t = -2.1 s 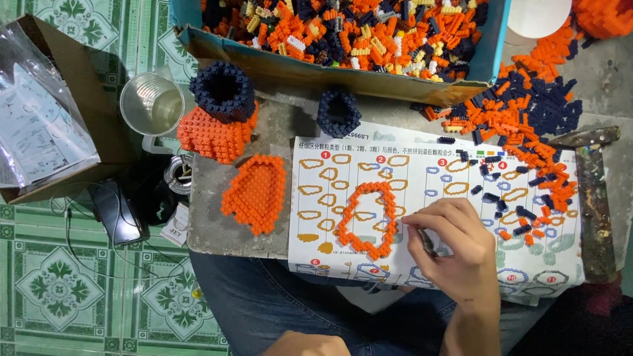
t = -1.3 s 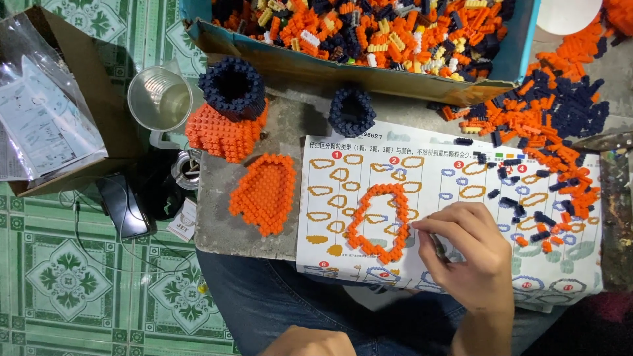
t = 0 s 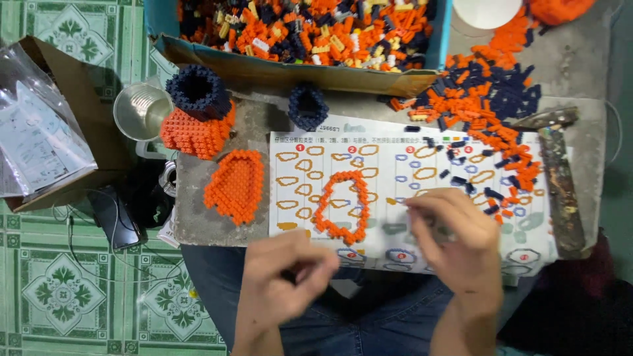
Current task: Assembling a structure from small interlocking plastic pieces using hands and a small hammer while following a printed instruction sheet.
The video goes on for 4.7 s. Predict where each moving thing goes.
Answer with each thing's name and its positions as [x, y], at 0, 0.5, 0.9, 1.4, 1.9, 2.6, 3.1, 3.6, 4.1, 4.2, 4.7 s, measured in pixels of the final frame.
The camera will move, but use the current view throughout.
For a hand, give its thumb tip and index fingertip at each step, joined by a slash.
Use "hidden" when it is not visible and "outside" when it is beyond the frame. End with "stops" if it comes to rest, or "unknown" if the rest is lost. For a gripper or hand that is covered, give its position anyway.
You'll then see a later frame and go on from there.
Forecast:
orange brick ring: [342, 207] [348, 200] [345, 223] [381, 246] [392, 237] [383, 241] [378, 241] [378, 239] [377, 238] [377, 235] [377, 231]
small orange brick: hidden hidden hidden hidden hidden hidden hidden [484, 125] [451, 175] [448, 201] [470, 166]
left hand: [333, 270]/[332, 266] [333, 196]/[361, 171] [334, 209]/[340, 193] [366, 234]/[371, 215] [375, 232]/[384, 210] [370, 235]/[382, 212] [362, 239]/[375, 212] [355, 237]/[370, 208] [362, 238]/[372, 211] [361, 236]/[371, 209] [362, 233]/[372, 205]
right hand: [417, 219]/[412, 199] [511, 205]/[506, 189] [526, 210]/[516, 200] [521, 186]/[514, 181] [502, 158]/[503, 147] [516, 153]/[504, 147] [488, 136]/[486, 124] [486, 131]/[485, 123] [462, 180]/[461, 178] [454, 197]/[451, 193] [481, 176]/[474, 161]

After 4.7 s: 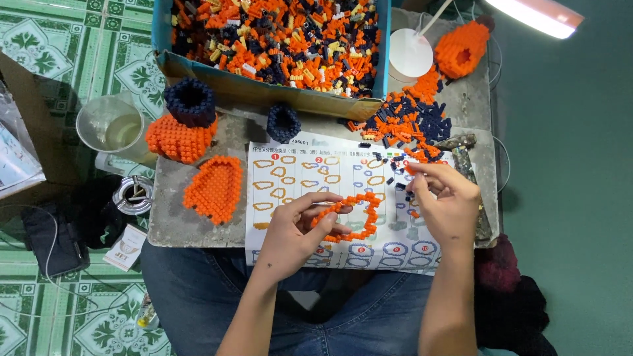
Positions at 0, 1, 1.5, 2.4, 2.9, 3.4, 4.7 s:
small orange brick: [409, 169] [421, 165] [359, 203] hidden hidden hidden hidden
right hand: [417, 177]/[411, 165] [434, 175]/[425, 164] [369, 211]/[365, 202] [346, 217]/[347, 205] [345, 217]/[347, 204] [344, 217]/[346, 203] [351, 219]/[346, 201]

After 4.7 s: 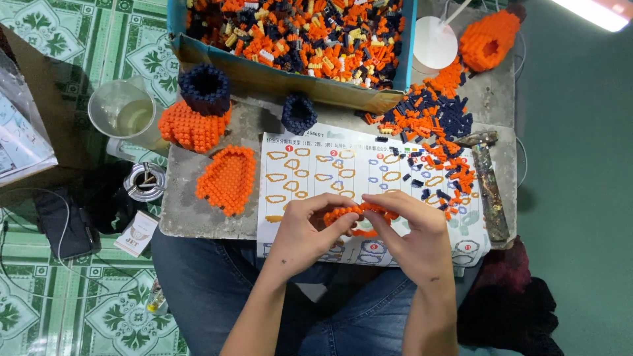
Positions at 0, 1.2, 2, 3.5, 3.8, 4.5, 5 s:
orange brick ring: [359, 218] [360, 219] [359, 216] [340, 197] [345, 211] [322, 220] [322, 218]
orange dish-shaped brick base: [226, 179] [226, 179] [226, 179] [237, 171] [228, 171] [252, 186] [266, 195]
left hand: [353, 220]/[356, 207] [353, 223]/[353, 208] [355, 215]/[357, 200] [252, 206]/[213, 162] [248, 203]/[205, 162] [262, 226]/[231, 179] [266, 232]/[253, 189]
right hand: [365, 216]/[360, 197] [363, 220]/[360, 201] [363, 219]/[361, 204] [336, 235]/[356, 192] [352, 243]/[360, 211] [347, 229]/[350, 200] [340, 235]/[336, 196]

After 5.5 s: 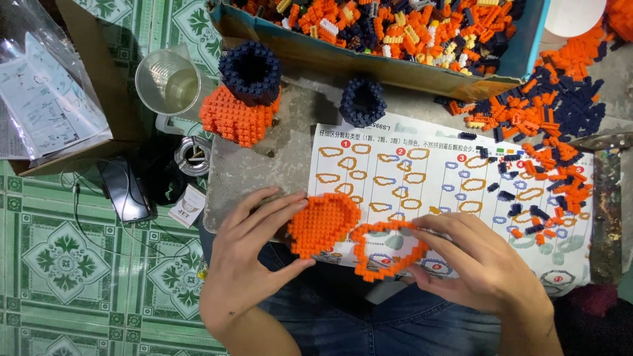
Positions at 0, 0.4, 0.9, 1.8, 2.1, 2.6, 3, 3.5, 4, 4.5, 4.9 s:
orange brick ring: [389, 249] [402, 258] [405, 252] [346, 231] [336, 226] [332, 232] [331, 234] [330, 234] [338, 238] [406, 255] [428, 300]
orange dish-shaped brick base: [322, 223] [330, 241] [327, 249] [328, 234] [329, 232] [327, 238] [326, 239] [325, 238] [334, 245] [405, 267] [429, 308]
left hand: [311, 261]/[304, 205] [315, 284]/[313, 220] [315, 294]/[315, 229] [323, 280]/[310, 203] [321, 273]/[308, 202] [316, 281]/[306, 203] [315, 277]/[309, 209] [314, 277]/[306, 212] [318, 287]/[314, 215] [402, 303]/[395, 254] [422, 338]/[428, 329]
right hand: [410, 269]/[416, 237] [427, 276]/[431, 246] [429, 273]/[433, 238] [363, 252]/[368, 217] [360, 246]/[360, 212] [361, 252]/[356, 215] [361, 254]/[354, 217] [358, 253]/[352, 215] [367, 255]/[366, 222] [403, 256]/[449, 252] [455, 317]/[471, 276]

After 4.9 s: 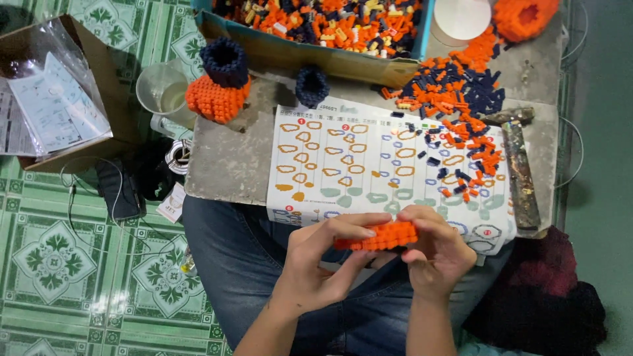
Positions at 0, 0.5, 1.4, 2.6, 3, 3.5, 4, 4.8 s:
orange brick ring: [378, 235] [397, 256] [391, 255] [394, 264] [391, 262] [400, 268] [394, 233] [397, 253]
orange dish-shaped brick base: [377, 236] [397, 251] [391, 250] [394, 258] [391, 255] [401, 259] [395, 229] [397, 249]
left hand: [372, 259]/[369, 238] [400, 272]/[384, 259] [398, 269]/[394, 250] [383, 279]/[375, 259] [385, 274]/[381, 251] [375, 268]/[385, 257] [379, 241]/[388, 210] [395, 261]/[399, 244]
right hand: [406, 257]/[418, 225] [419, 259]/[422, 240] [398, 261]/[408, 248] [406, 285]/[422, 253] [401, 282]/[422, 251] [401, 285]/[418, 262] [393, 245]/[410, 216] [392, 263]/[406, 237]

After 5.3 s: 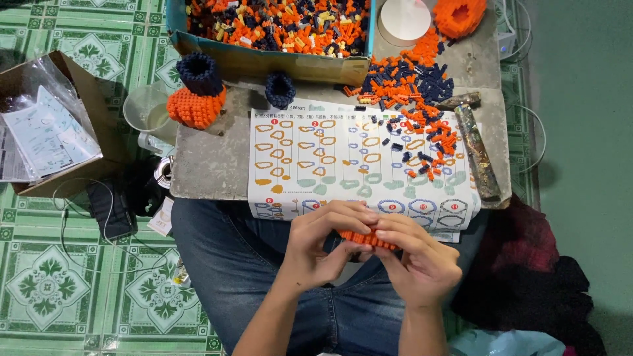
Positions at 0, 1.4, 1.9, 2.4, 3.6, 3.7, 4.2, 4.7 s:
orange brick ring: [367, 239] [358, 236] [354, 231] [349, 229] [363, 250] [363, 249] [361, 244] [357, 241]
orange dish-shaped brick base: [367, 236] [359, 232] [355, 226] [351, 224] [363, 242] [363, 241] [362, 236] [358, 234]
left hand: [370, 252]/[366, 235] [347, 249]/[337, 228] [338, 248]/[330, 225] [337, 244]/[327, 222] [353, 256]/[358, 235] [353, 252]/[359, 235] [352, 250]/[355, 231] [349, 246]/[352, 225]
right hand: [365, 246]/[377, 235] [369, 250]/[383, 218] [374, 245]/[392, 238] [371, 247]/[386, 233] [369, 249]/[379, 235] [369, 248]/[378, 235] [371, 257]/[384, 248] [366, 254]/[380, 244]

